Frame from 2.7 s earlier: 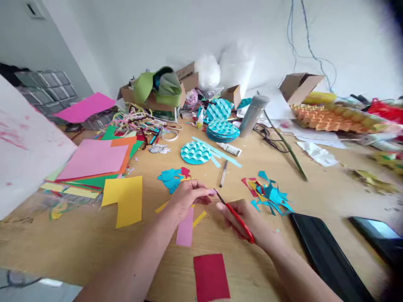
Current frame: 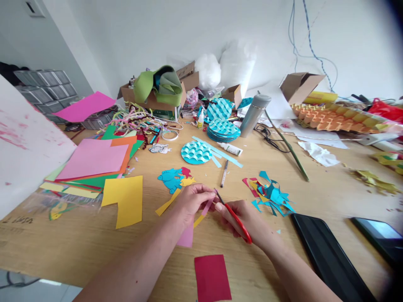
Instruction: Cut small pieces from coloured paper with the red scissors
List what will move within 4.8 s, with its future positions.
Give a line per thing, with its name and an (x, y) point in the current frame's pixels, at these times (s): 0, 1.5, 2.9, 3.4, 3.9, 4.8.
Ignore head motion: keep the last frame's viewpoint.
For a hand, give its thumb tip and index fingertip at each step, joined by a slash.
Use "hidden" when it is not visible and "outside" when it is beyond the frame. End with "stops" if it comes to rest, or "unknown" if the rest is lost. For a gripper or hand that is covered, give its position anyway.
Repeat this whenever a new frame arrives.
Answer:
small pink paper strip: (208, 205) (210, 204) (212, 195) stops

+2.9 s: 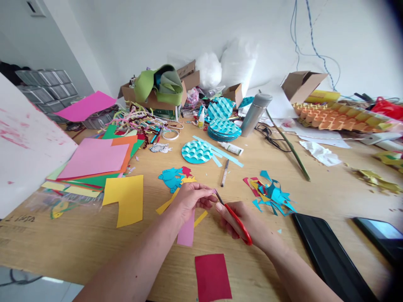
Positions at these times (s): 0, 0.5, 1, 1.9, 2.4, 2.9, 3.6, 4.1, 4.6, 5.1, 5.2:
small pink paper strip: (212, 195) (213, 195) (213, 195) (214, 194) (210, 194) (209, 202) (209, 202) (210, 202) (210, 202) (213, 193) (212, 193)

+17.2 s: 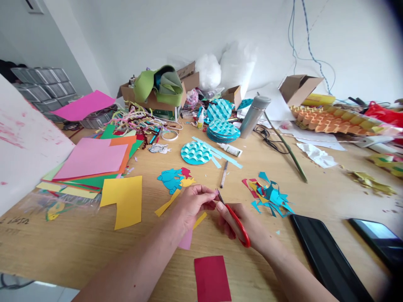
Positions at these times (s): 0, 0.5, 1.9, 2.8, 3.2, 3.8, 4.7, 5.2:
left hand: (220, 195)/(215, 195) (221, 195)/(217, 196) (221, 196)/(216, 196) (214, 189)/(211, 189) stops

